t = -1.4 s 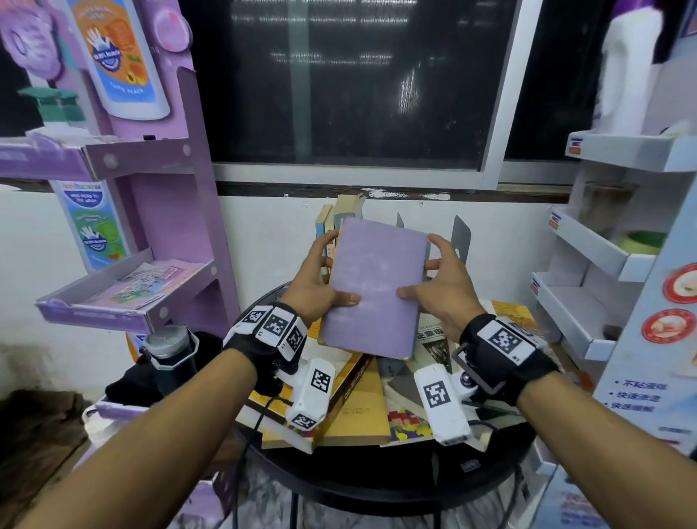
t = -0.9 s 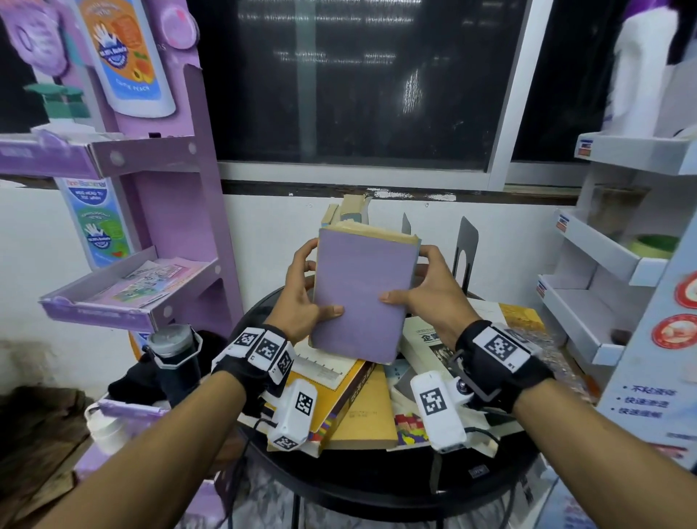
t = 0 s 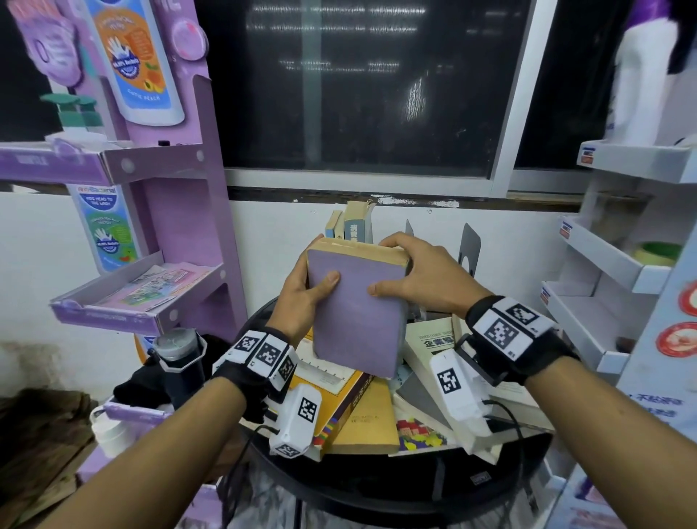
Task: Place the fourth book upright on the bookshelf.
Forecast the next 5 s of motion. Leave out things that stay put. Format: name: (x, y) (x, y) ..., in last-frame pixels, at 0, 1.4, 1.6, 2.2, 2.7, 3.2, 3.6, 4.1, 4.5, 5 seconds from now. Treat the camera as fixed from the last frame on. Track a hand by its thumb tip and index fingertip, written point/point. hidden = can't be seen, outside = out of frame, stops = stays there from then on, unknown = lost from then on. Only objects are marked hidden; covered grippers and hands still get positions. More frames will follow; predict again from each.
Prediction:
purple book with blue spine: (358, 308) (404, 273) (404, 271) (387, 275) (382, 280) (382, 282) (380, 273) (377, 276) stops
left hand: (337, 272)/(326, 238) (352, 222)/(343, 204) (366, 218)/(352, 204) (361, 233)/(353, 213) stops
right hand: (368, 286)/(375, 251) (403, 234)/(420, 231) (403, 234)/(419, 228) (383, 241)/(397, 238) (375, 240)/(388, 239) (368, 265)/(384, 242) (375, 250)/(392, 234) (364, 257)/(380, 241) (355, 270)/(373, 240) (356, 264)/(375, 231)

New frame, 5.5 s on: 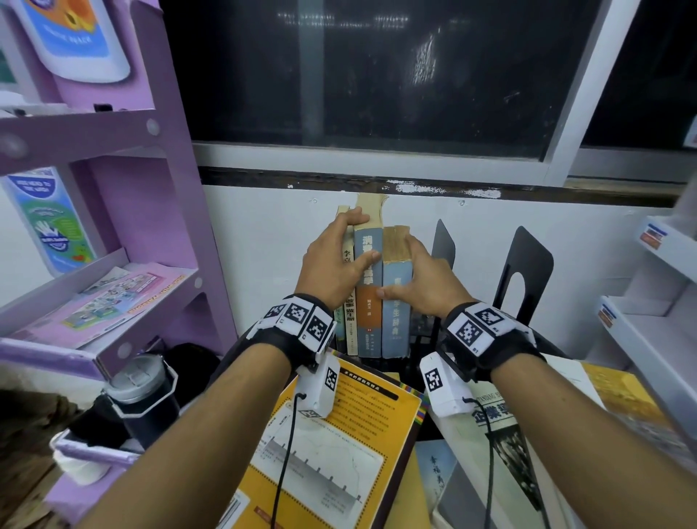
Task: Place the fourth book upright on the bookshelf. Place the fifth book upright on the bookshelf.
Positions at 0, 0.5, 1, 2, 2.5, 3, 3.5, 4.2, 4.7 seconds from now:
purple book with blue spine: (396, 302) (411, 306) stops
white book with yellow landscape painting: (610, 393) (610, 393) (610, 393) (629, 480) (642, 482) (620, 414) (583, 377) (577, 406) (568, 405)
left hand: (378, 252)/(367, 220) (375, 254)/(368, 218) (491, 325)/(479, 285) (609, 492)/(534, 397) (600, 496)/(556, 411) (577, 452)/(526, 330) (581, 353)/(506, 285) (551, 324)/(519, 294) (529, 319)/(512, 298)
right hand: (375, 291)/(401, 238) (408, 301)/(425, 247) (547, 357)/(544, 312) (665, 497)/(681, 511) (670, 501)/outside (655, 459)/outside (600, 429)/(667, 354) (655, 368)/(650, 277) (618, 374)/(598, 274)

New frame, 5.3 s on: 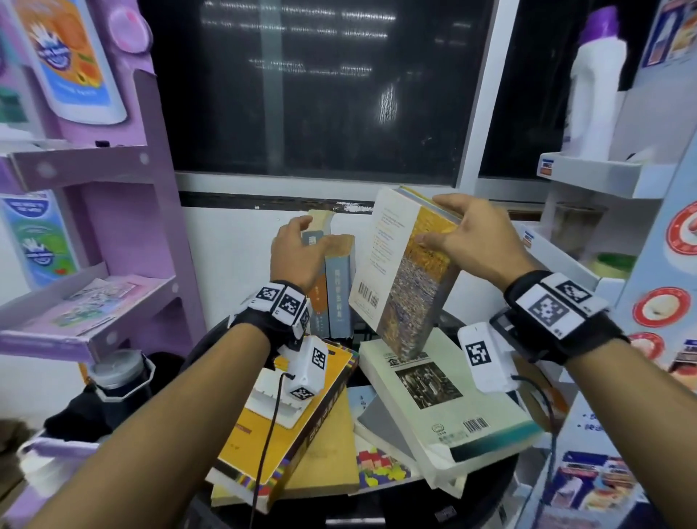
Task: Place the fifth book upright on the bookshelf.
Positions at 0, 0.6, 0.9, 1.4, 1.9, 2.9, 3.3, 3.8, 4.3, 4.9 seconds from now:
white book with yellow landscape painting: (405, 270) (400, 239) (399, 227) (374, 240) (366, 264) (362, 279) stops
left hand: (329, 232)/(310, 215) (353, 245)/(341, 219) (352, 254)/(349, 240) (348, 256)/(343, 246) (349, 254)/(346, 248) (348, 258)/(341, 234) (339, 255)/(308, 214) (343, 255)/(315, 219) stops
right hand: (413, 235)/(431, 199) (406, 196)/(426, 168) (406, 187)/(428, 162) (379, 203)/(390, 193) (363, 217)/(377, 212) (354, 244)/(375, 235) (355, 247)/(374, 234) (350, 234)/(368, 236) stops

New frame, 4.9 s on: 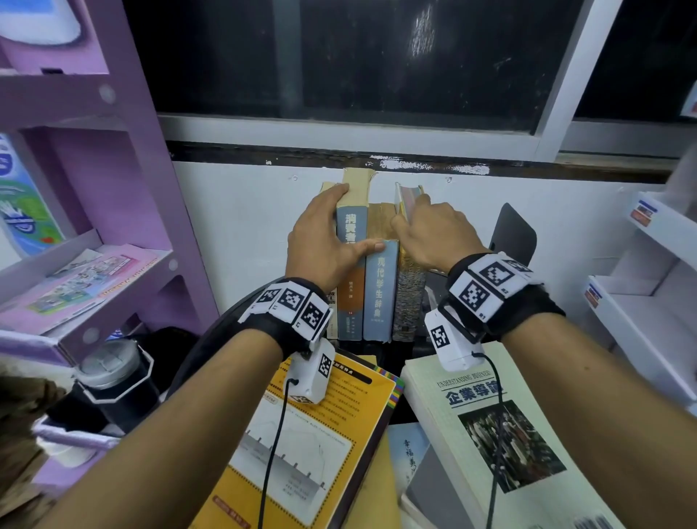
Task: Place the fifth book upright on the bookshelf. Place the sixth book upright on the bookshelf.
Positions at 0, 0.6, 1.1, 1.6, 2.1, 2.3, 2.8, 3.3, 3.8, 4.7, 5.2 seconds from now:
yellow-orange book with black spine: (305, 447) (305, 447) (305, 447) (292, 445) (291, 439) (292, 437) (302, 378) (319, 339) (294, 364) (322, 397) (477, 371)
left hand: (384, 241)/(345, 185) (354, 257)/(324, 192) (310, 324)/(283, 270) (279, 406)/(274, 383) (272, 421)/(268, 402) (270, 413)/(267, 391) (270, 357)/(250, 290) (283, 327)/(244, 233) (230, 232)/(237, 232) (266, 223)/(288, 229) (378, 180)/(387, 187)
right hand: (399, 212)/(424, 211) (414, 217)/(431, 217) (372, 319)/(396, 331) (362, 397)/(381, 395) (345, 422)/(383, 395) (345, 415)/(376, 410) (350, 342)/(381, 311) (369, 299)/(403, 247) (297, 316)/(304, 248) (319, 338)/(319, 230) (538, 272)/(527, 197)

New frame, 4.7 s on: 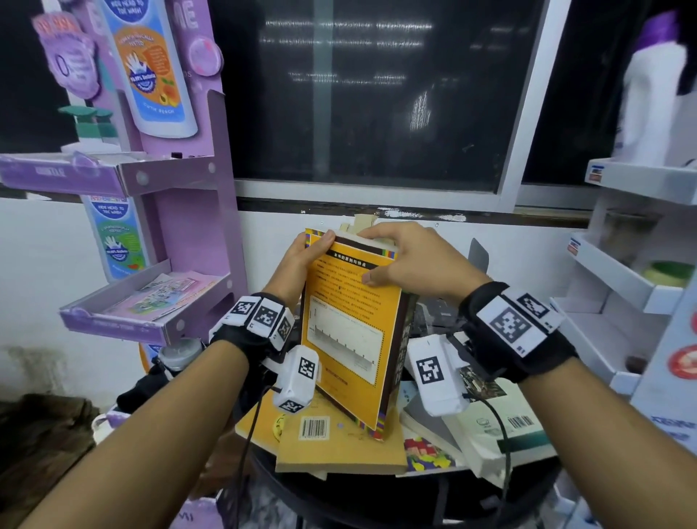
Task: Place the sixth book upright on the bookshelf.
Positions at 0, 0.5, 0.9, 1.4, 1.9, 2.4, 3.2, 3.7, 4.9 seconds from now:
yellow-orange book with black spine: (354, 327) (454, 298) (514, 279) (484, 243) (448, 243) (431, 248) (428, 246) (429, 241) (478, 262)
left hand: (333, 229)/(336, 239) (384, 212)/(389, 218) (429, 242)/(421, 229) (425, 246)/(419, 234) (421, 247)/(419, 232) (423, 253)/(420, 232) (424, 266)/(416, 232) (424, 265)/(415, 231) (435, 301)/(417, 272)
right hand: (360, 273)/(358, 232) (453, 246)/(451, 217) (512, 229)/(516, 204) (485, 211)/(494, 193) (455, 217)/(455, 214) (434, 230)/(439, 222) (417, 223)/(424, 226) (419, 224)/(423, 227) (459, 282)/(466, 286)

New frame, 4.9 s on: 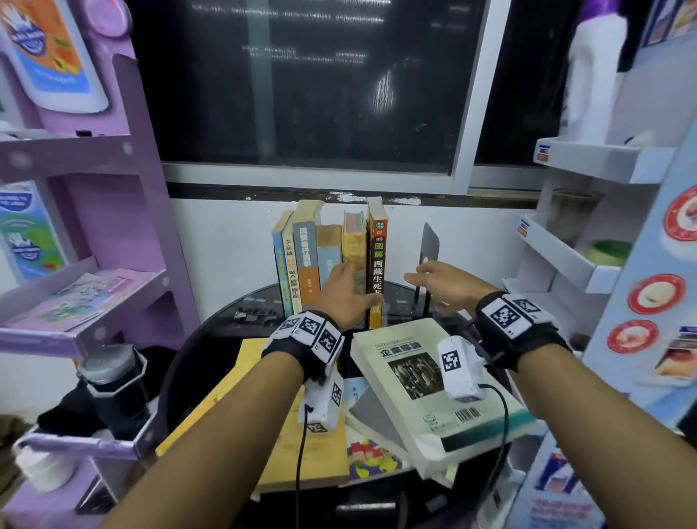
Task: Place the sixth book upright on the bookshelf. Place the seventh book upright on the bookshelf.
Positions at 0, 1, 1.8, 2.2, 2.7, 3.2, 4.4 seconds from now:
pale green book with cover photo: (427, 387) (429, 390) (434, 376) (439, 333) (420, 310) (421, 318) (428, 278)
left hand: (381, 293)/(364, 262) (389, 348)/(371, 351) (388, 322)/(385, 315) (402, 275)/(396, 259) (385, 250)/(382, 234) (382, 237)/(383, 236) (391, 214)/(383, 202)
right hand: (405, 271)/(415, 275) (428, 345)/(451, 349) (439, 353)/(454, 338) (441, 304)/(475, 279) (443, 270)/(475, 248) (448, 270)/(444, 253) (442, 218)/(449, 209)

